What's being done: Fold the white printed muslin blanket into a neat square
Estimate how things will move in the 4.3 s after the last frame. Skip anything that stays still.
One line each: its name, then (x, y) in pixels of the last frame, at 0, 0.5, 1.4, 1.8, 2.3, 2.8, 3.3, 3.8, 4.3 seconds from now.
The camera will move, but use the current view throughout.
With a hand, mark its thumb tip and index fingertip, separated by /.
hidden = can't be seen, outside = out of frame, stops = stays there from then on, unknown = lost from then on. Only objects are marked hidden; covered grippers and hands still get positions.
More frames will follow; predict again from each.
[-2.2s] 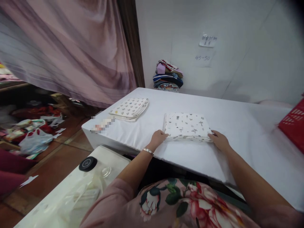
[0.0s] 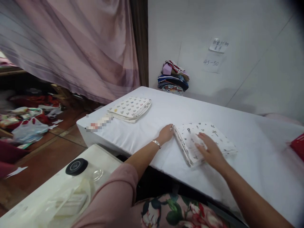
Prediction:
right hand: (198, 146)/(197, 136) (185, 159)/(185, 145) (189, 161)/(184, 148) (189, 161)/(184, 148) (188, 161)/(184, 150) (189, 162)/(184, 150) (184, 157)/(183, 145) (189, 159)/(181, 146) (189, 159)/(181, 147)

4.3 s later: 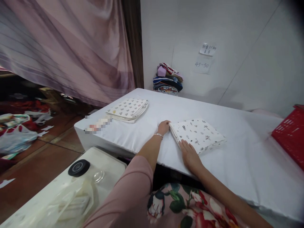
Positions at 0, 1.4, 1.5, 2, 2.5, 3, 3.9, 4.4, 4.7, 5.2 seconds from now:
white muslin blanket with small palm tree and animal print: (196, 136) (199, 132) (199, 132) (199, 132) (199, 132) (199, 132) (199, 132) (196, 135) (194, 136) (185, 135)
left hand: (168, 125)/(171, 124) (180, 124)/(177, 125) (180, 125)/(177, 125) (188, 125)/(186, 120) (188, 127)/(185, 121) (188, 127)/(186, 121) (200, 145)/(198, 136) (181, 130)/(176, 122) (174, 126)/(170, 118) (186, 134)/(185, 127)
right hand: (187, 153)/(179, 142) (185, 153)/(178, 143) (184, 153)/(178, 143) (182, 153)/(177, 143) (190, 132)/(191, 127) (194, 134)/(199, 132) (206, 133)/(212, 133) unknown

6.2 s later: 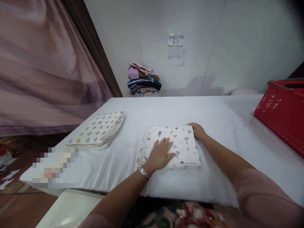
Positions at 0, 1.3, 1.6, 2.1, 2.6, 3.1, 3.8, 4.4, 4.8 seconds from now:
right hand: (190, 129)/(186, 127) (170, 142)/(168, 136) (174, 158)/(171, 150) (145, 164)/(145, 163) (146, 161)/(146, 162) (146, 162)/(147, 164) (144, 164)/(144, 163) (145, 163)/(144, 162) (143, 166)/(143, 163)

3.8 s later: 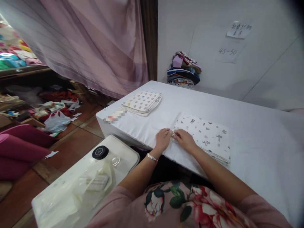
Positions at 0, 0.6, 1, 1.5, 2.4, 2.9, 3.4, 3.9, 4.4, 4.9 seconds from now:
left hand: (171, 132)/(173, 135) (172, 135)/(173, 136) (171, 135)/(174, 136) (170, 138)/(171, 137) (171, 133)/(172, 132) (181, 135)/(185, 134) (181, 130)/(181, 133) (187, 127)/(184, 119) (181, 120)/(178, 116) (181, 121)/(176, 120)
right hand: (175, 136)/(175, 136) (176, 135)/(175, 135) (174, 137)/(174, 136) (175, 137)/(174, 137) (206, 153)/(200, 147) (222, 160)/(215, 152) (224, 156)/(219, 152) (209, 130)/(211, 125) (219, 134)/(223, 130) (223, 140)/(228, 140)

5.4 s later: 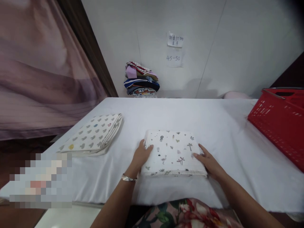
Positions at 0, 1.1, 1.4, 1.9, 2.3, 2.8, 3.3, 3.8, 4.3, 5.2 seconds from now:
white muslin blanket with small palm tree and animal print: (173, 153) (170, 136) stops
left hand: (151, 145)/(144, 140) (153, 129)/(151, 125) (152, 135)/(149, 128) (149, 140)/(151, 136) (151, 145)/(154, 142) (150, 144)/(153, 143) (150, 142)/(153, 143) (149, 146)/(152, 144) (146, 146)/(149, 142) (144, 143)/(147, 143)
right hand: (194, 152)/(199, 145) (190, 147)/(198, 141) (188, 151)/(197, 143) (183, 152)/(181, 147) (173, 151)/(171, 149) (173, 149)/(171, 150) (174, 150)/(171, 151) (174, 152)/(172, 152) stops

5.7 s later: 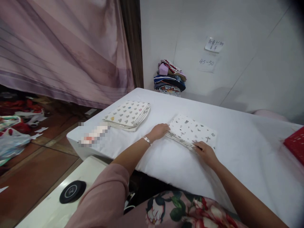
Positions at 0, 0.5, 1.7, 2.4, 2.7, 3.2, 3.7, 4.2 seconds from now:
left hand: (168, 131)/(170, 132) (168, 132)/(167, 134) (173, 136)/(173, 137) (173, 136)/(174, 136) (177, 136)/(181, 135) (178, 135)/(180, 135) (179, 134)/(180, 136) (178, 137)/(180, 135)
right hand: (195, 147)/(192, 146) (194, 147)/(192, 145) (189, 139)/(187, 140) (188, 141)/(185, 141) (188, 141)/(185, 141) (192, 145)/(185, 138) (193, 144)/(187, 142) (192, 146)/(189, 147)

